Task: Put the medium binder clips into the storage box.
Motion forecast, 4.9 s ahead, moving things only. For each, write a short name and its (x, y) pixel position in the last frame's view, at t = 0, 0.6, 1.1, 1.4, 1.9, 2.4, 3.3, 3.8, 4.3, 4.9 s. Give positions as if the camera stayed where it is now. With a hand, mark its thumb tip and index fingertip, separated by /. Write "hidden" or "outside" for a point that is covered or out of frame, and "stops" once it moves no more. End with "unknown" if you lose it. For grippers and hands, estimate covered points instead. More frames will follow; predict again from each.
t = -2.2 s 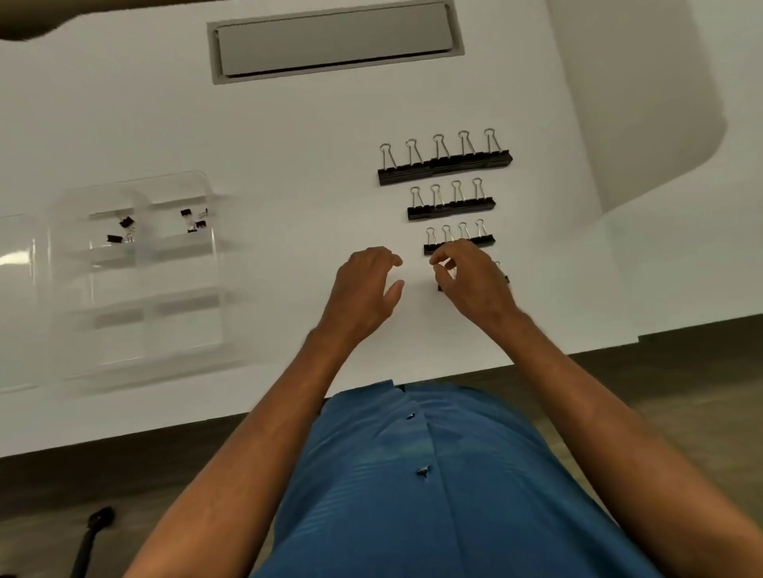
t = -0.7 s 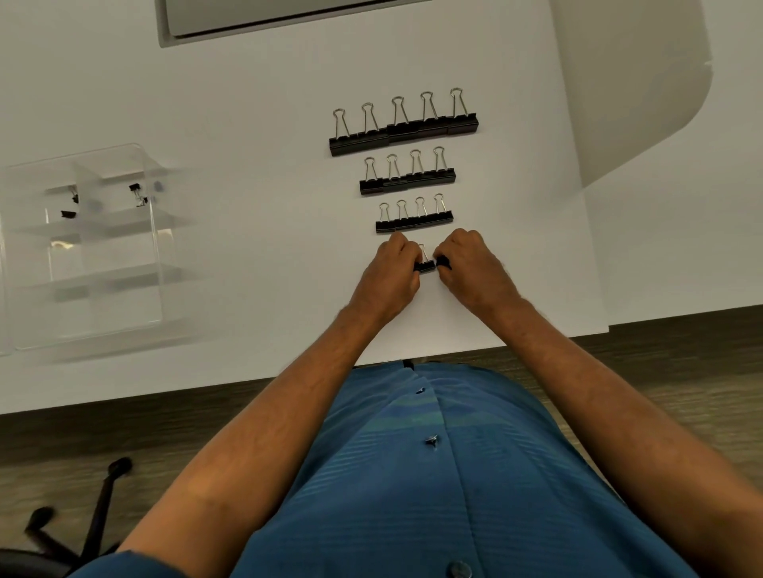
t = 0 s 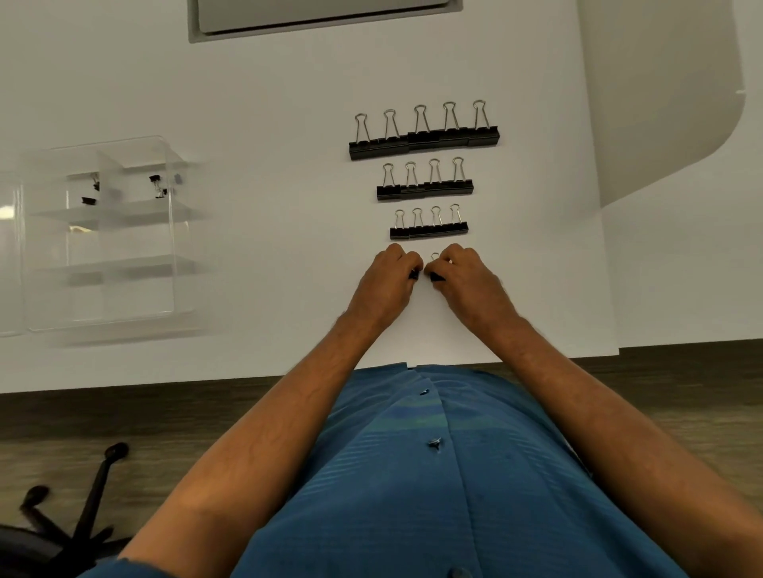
small black binder clips: (426, 274) (392, 272) (388, 270) (408, 276) (311, 256) (172, 227) (160, 238) (151, 242) (154, 232) (154, 232)
left hand: (412, 277)/(416, 269) (362, 283)/(369, 278) (365, 272)/(362, 255) (360, 273)/(364, 270) (280, 264)/(279, 253) (113, 244)/(119, 231) (135, 266)/(115, 243) (138, 268)/(120, 245) (248, 239)/(243, 215) (401, 248)/(404, 225)
right hand: (440, 282)/(434, 273) (408, 270)/(405, 260) (404, 283)/(402, 272) (408, 283)/(406, 274) (327, 260)/(322, 250) (182, 235)/(176, 225) (143, 241)/(130, 238) (132, 238)/(124, 234) (322, 233)/(314, 228) (465, 251)/(458, 225)

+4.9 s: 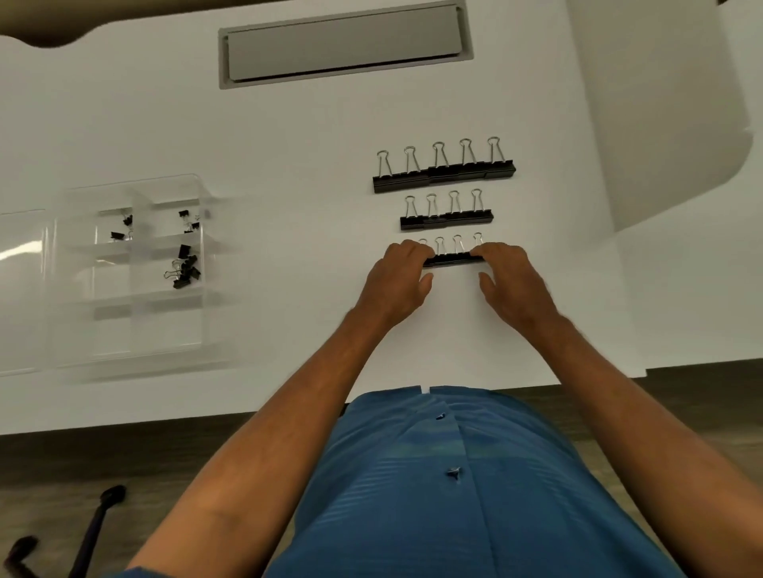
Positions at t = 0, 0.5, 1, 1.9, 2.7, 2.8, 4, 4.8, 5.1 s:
medium black binder clips: (453, 257) (451, 258) (443, 259) (455, 272) (242, 278) (197, 276) (102, 280) (114, 278) (114, 278)
left hand: (428, 275)/(429, 253) (422, 264)/(428, 253) (426, 263)/(429, 252) (438, 270)/(442, 261) (208, 285)/(209, 270) (167, 286)/(166, 269) (92, 296)/(62, 273) (122, 282)/(104, 261) (236, 258)/(225, 235)
right hand: (488, 277)/(480, 252) (498, 269)/(488, 260) (462, 259)/(453, 252) (462, 286)/(458, 277) (254, 287)/(248, 276) (215, 282)/(210, 272) (120, 281)/(97, 282) (177, 263)/(164, 259) (310, 252)/(297, 247)

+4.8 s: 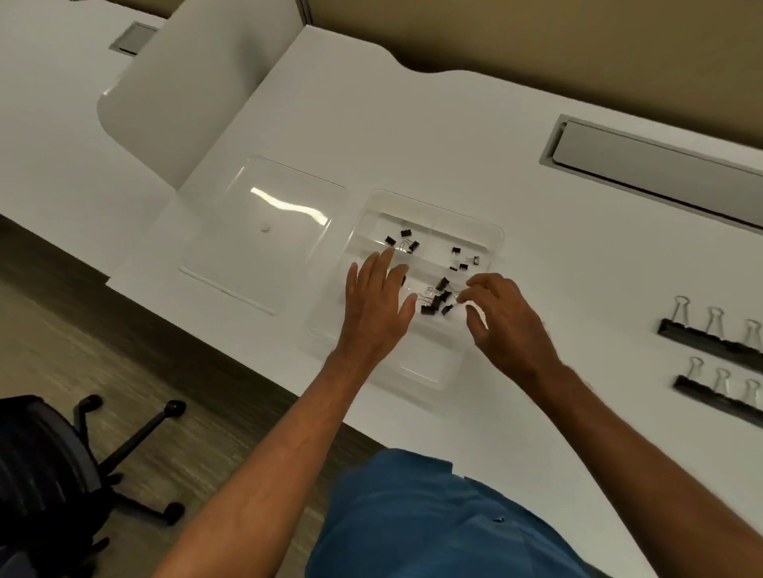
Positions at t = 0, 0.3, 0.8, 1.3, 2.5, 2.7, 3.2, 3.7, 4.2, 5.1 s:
large black binder clips: (720, 398) (720, 398) (720, 398) (715, 399) (720, 403) (723, 407) (650, 405) (491, 352) (427, 347) (422, 355)
left hand: (409, 296)/(402, 270) (528, 336)/(525, 308) (720, 424)/(725, 391) (695, 395)/(699, 383) (708, 400)/(714, 400) (703, 401)/(714, 402) (619, 411)/(631, 402) (450, 365)/(456, 346) (409, 355)/(417, 338) (413, 345)/(416, 314)
right hand: (473, 310)/(464, 301) (604, 371)/(594, 359) outside outside (761, 427)/(747, 410) (752, 431)/(750, 418) (680, 424)/(681, 412) (518, 372)/(514, 354) (441, 356)/(432, 347) (443, 358)/(434, 343)

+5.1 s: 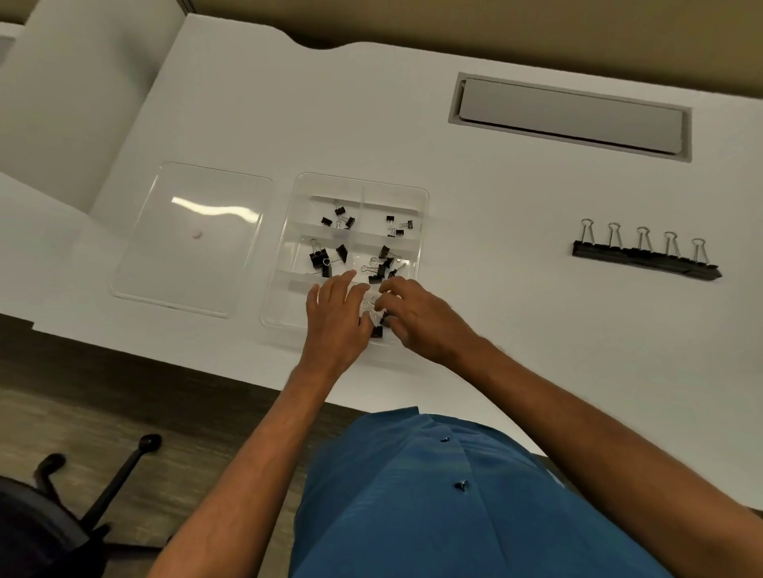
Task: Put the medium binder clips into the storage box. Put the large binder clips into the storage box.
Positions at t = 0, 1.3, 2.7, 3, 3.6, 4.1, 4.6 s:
extra-large black binder clips: (645, 259) (645, 256) (649, 252) (629, 254) (579, 265) (384, 287) (306, 303)
left hand: (367, 313)/(364, 284) (589, 262)/(595, 244) (605, 253)/(620, 245) (597, 258)/(613, 243) (540, 278)/(546, 252) (357, 308)/(356, 278) (293, 308)/(299, 293)
right hand: (396, 318)/(385, 306) (715, 288)/(701, 263) (684, 256)/(678, 239) (654, 266)/(644, 244) (605, 275)/(597, 254) (417, 289)/(399, 278) (319, 303)/(297, 296)

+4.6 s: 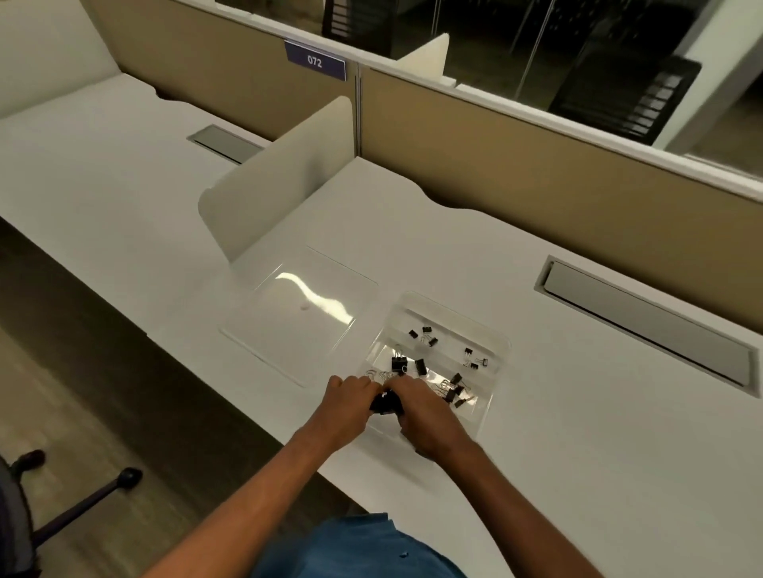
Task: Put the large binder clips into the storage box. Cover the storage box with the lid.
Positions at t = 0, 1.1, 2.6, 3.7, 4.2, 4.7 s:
extra-large black binder clips: (386, 403) (376, 412) stops
clear plastic lid: (303, 310) (303, 310) (303, 310) (274, 283) (286, 287) (300, 300)
left hand: (372, 403)/(381, 391) (364, 409)/(373, 384) (282, 306)/(272, 288) (265, 272)/(239, 259) (260, 275)/(239, 269) (269, 273)/(254, 283)
right hand: (399, 407)/(384, 394) (388, 419)/(375, 397) (334, 314)/(348, 303) (332, 295)/(349, 300) (319, 299)/(326, 305) (327, 294)/(326, 286)

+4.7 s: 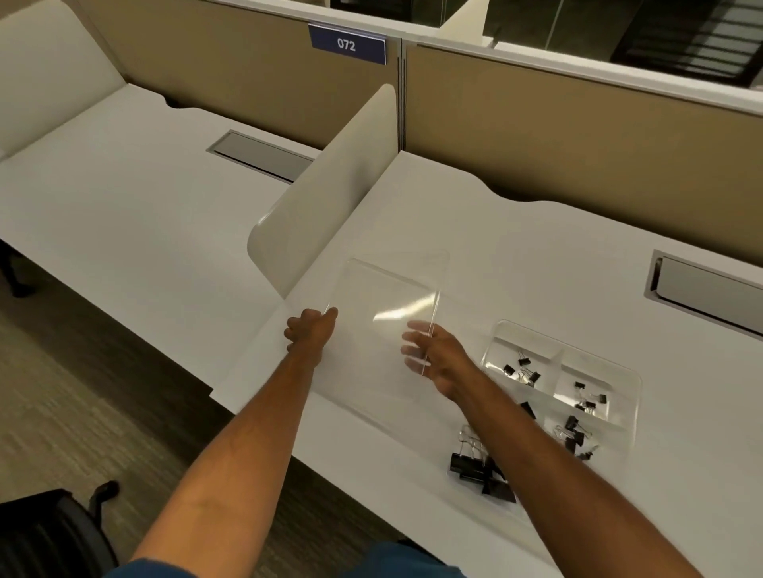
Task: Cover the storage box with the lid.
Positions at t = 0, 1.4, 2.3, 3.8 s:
clear plastic lid: (373, 340) (568, 420) (540, 422) (541, 428)
left hand: (334, 311)/(315, 322) (494, 373)/(499, 359) (491, 375)/(487, 365) (521, 397)/(486, 350)
right hand: (411, 339)/(408, 328) (691, 455)/(667, 439) (630, 476)/(640, 459) (558, 390)/(591, 364)

